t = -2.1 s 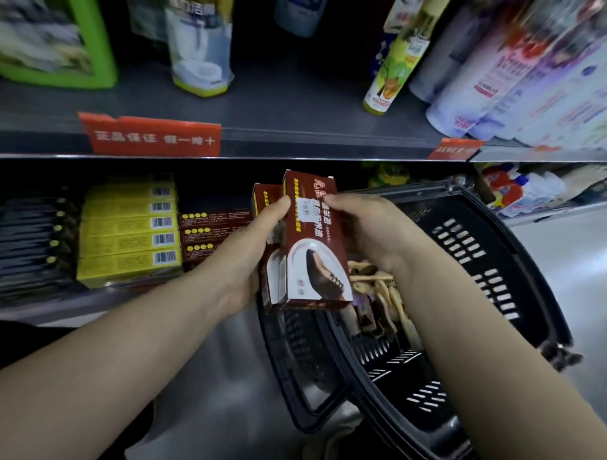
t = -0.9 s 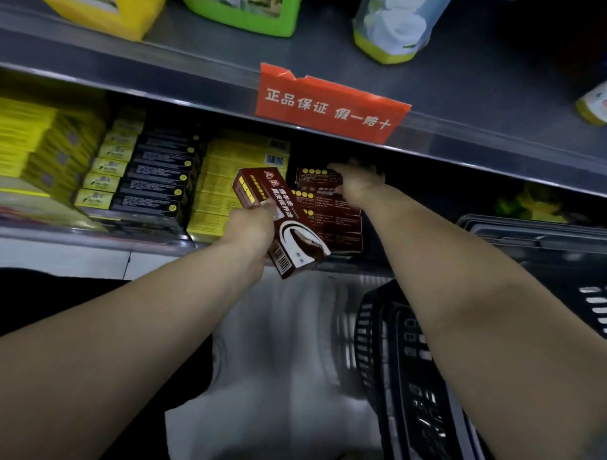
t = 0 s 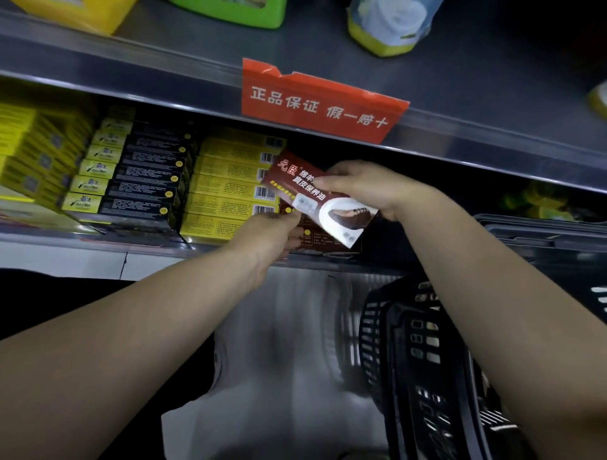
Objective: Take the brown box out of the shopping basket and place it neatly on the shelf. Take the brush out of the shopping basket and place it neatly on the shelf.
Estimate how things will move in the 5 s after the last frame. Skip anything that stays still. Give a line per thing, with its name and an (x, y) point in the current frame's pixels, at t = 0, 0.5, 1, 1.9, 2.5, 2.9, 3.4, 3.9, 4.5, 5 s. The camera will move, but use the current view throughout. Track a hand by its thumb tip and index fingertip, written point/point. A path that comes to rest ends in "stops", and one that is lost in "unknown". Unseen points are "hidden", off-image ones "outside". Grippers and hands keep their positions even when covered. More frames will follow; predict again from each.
brown shoe polish box: (321, 199) (319, 155) (314, 163) (332, 172) stops
wooden brush with black bristles: hidden hidden hidden hidden (488, 367) (543, 320) (512, 306) (527, 307) (515, 314) (510, 307)
wooden brush with black bristles: hidden hidden hidden hidden hidden hidden hidden (516, 381) (550, 325) (544, 320)
left hand: (301, 211)/(303, 217) (301, 225)/(307, 220) (315, 225)/(325, 221) (534, 384)/(532, 376) (533, 351)/(532, 350) (567, 337)/(553, 368) (511, 318)/(506, 316) (513, 320)/(518, 320) (527, 357)/(526, 330) (517, 339)/(529, 336)
right hand: (314, 183)/(320, 187) (332, 159)/(330, 142) (323, 184)/(323, 154) (514, 368)/(506, 361) (515, 341)/(505, 337) (583, 368)/(592, 355) (465, 364)/(462, 348) (550, 377)/(530, 356) (568, 294)/(535, 301) (487, 323)/(485, 320)

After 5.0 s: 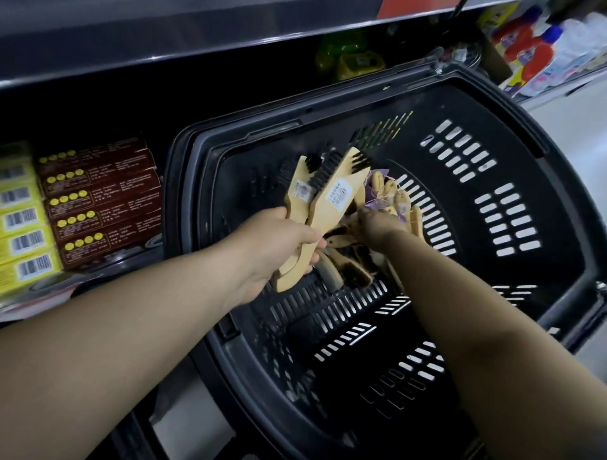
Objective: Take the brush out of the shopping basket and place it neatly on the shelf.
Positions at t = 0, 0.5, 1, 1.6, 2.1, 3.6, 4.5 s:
wooden brush with black bristles: (297, 209) (303, 212) (309, 205) (306, 204) (298, 212) (305, 209) (299, 213)
wooden brush with black bristles: (331, 204) (334, 202) (340, 186) (323, 175) (348, 187) (322, 209) (353, 190)
wooden brush with brown bristles: hidden (401, 202) (379, 198) (356, 181) (324, 209) (333, 229) (333, 211)
left hand: (318, 237)/(324, 228) (332, 227)/(342, 225) (355, 208)/(363, 195) (369, 205)/(370, 201) (378, 230)/(375, 240) (349, 242)/(345, 239) (356, 225)/(372, 231)
right hand: (354, 222)/(357, 219) (438, 215)/(436, 206) (373, 262)/(379, 220) (367, 283)/(391, 251) (366, 296)/(364, 233) (379, 240)/(383, 234) (424, 264)/(410, 246)

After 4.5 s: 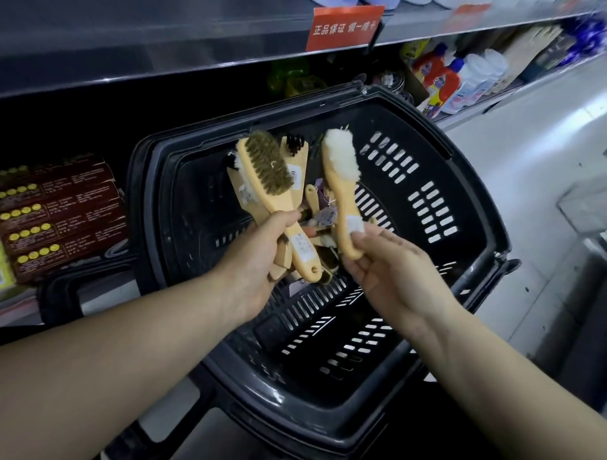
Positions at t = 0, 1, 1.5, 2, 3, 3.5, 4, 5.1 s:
black shopping basket: (318, 266) (318, 266) (318, 266) (318, 266) (339, 271) (368, 254) (391, 265) (314, 235)
wooden brush with black bristles: (250, 207) (248, 213) (255, 198) (181, 208) outside outside (25, 262) outside
wooden brush with black bristles: (294, 185) (269, 219) hidden hidden hidden hidden hidden outside
wooden brush with brown bristles: (279, 204) (278, 223) (285, 211) (230, 206) outside outside (88, 262) outside
wooden brush with white bristles: (343, 193) (300, 225) (309, 217) (267, 203) hidden hidden hidden (35, 231)
wooden brush with brown bristles: hidden hidden hidden (315, 215) hidden outside outside (78, 199)
left hand: (299, 214)/(312, 218) (303, 254)/(288, 237) (308, 248)/(300, 227) (282, 247)/(275, 213) outside/(1, 301) (51, 267)/(61, 260) (138, 281)/(137, 271) (42, 249)/(16, 251)
right hand: (352, 240)/(343, 228) (337, 231)/(336, 216) (336, 220)/(348, 204) (346, 236)/(324, 204) (57, 216)/(50, 207) (137, 234)/(154, 241) (201, 272)/(216, 275) (148, 218)/(137, 220)

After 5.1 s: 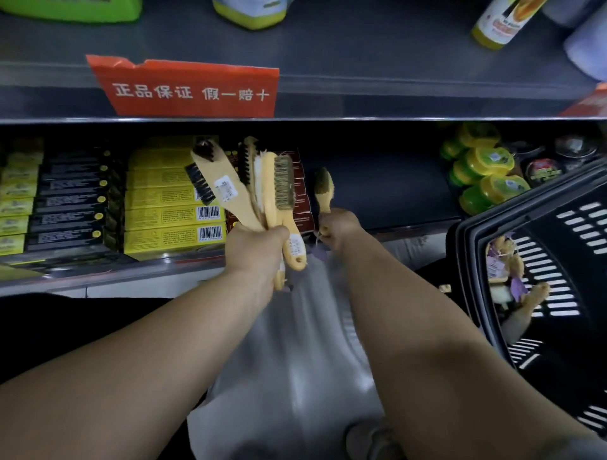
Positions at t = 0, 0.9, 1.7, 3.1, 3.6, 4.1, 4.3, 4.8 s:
wooden brush with black bristles: (233, 195) (255, 183) (261, 187) (269, 186) (279, 188) (282, 184) (281, 186) (309, 188)
wooden brush with black bristles: (250, 185) (277, 174) (283, 181) (299, 183) (310, 185) (379, 188) (367, 196) (361, 192)
wooden brush with brown bristles: (265, 209) (288, 204) (295, 205) (344, 199) stops
wooden brush with white bristles: (283, 213) (307, 208) (327, 195) stops
wooden brush with brown bristles: (324, 199) (312, 196) stops
left hand: (284, 230)/(278, 228) (305, 214)/(295, 207) (311, 208)/(296, 202) (306, 209)/(301, 201) (322, 208)/(312, 198) (316, 197)/(311, 197) (303, 191)/(308, 193) (328, 206)/(334, 202)
right hand: (322, 219)/(318, 219) (321, 198)/(308, 216) (330, 217)/(327, 212) (345, 210)/(343, 207) (346, 200)/(336, 197) (378, 206)/(370, 200) (366, 216)/(360, 211) (365, 206)/(366, 202)

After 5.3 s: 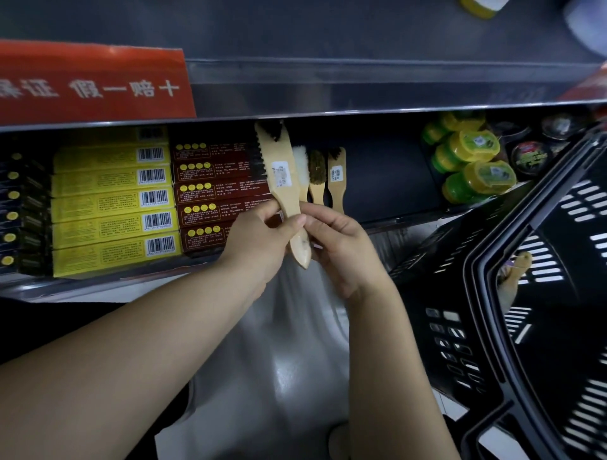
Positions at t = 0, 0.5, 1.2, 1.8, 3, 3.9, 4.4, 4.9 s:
black shopping basket: (522, 308) (522, 308) (522, 308) outside (592, 336) stops
wooden brush with black bristles: (285, 187) (375, 177) (357, 186) stops
wooden brush with brown bristles: hidden hidden hidden hidden hidden (537, 297) (527, 281) (507, 284)
wooden brush with brown bristles: hidden hidden hidden hidden outside outside (456, 315) (500, 332)
left hand: (303, 213)/(302, 198) (304, 206)/(301, 203) (325, 214)/(336, 215) (480, 266)/(494, 271) (542, 290)/(550, 279) (541, 317)/(541, 309) (518, 298)/(539, 303) (491, 307)/(512, 313)
right hand: (302, 220)/(289, 206) (369, 201)/(369, 189) (363, 200)/(360, 193) (498, 261)/(510, 232) (449, 260)/(460, 255) (520, 282)/(515, 260) (429, 316)/(433, 304) (457, 333)/(446, 312)

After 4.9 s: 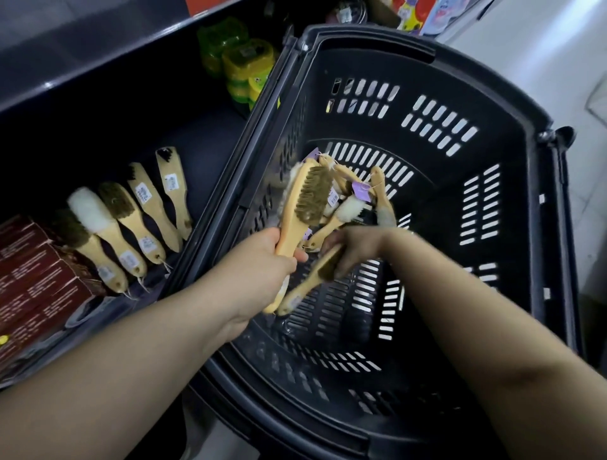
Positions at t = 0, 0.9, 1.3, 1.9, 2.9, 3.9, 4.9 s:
wooden brush with brown bristles: (295, 228) (290, 216) (283, 209) (282, 211) (286, 218) (304, 191) outside
wooden brush with brown bristles: (314, 278) (311, 219) (296, 208) (293, 218) (307, 253) (364, 233) hidden
wooden brush with brown bristles: hidden hidden hidden hidden (308, 213) (327, 192) outside
wooden brush with brown bristles: hidden hidden hidden hidden hidden (368, 218) (72, 245)
left hand: (294, 259)/(311, 254) (315, 264)/(316, 237) (310, 249)/(309, 228) (301, 241)/(303, 228) (331, 268)/(324, 239) (339, 245)/(339, 228) (45, 368)/(102, 314)
right hand: (336, 278)/(321, 263) (332, 224)/(332, 219) (331, 223)/(328, 226) (325, 212)/(316, 213) (332, 222)/(329, 237) (383, 225)/(380, 205) (121, 172)/(126, 180)

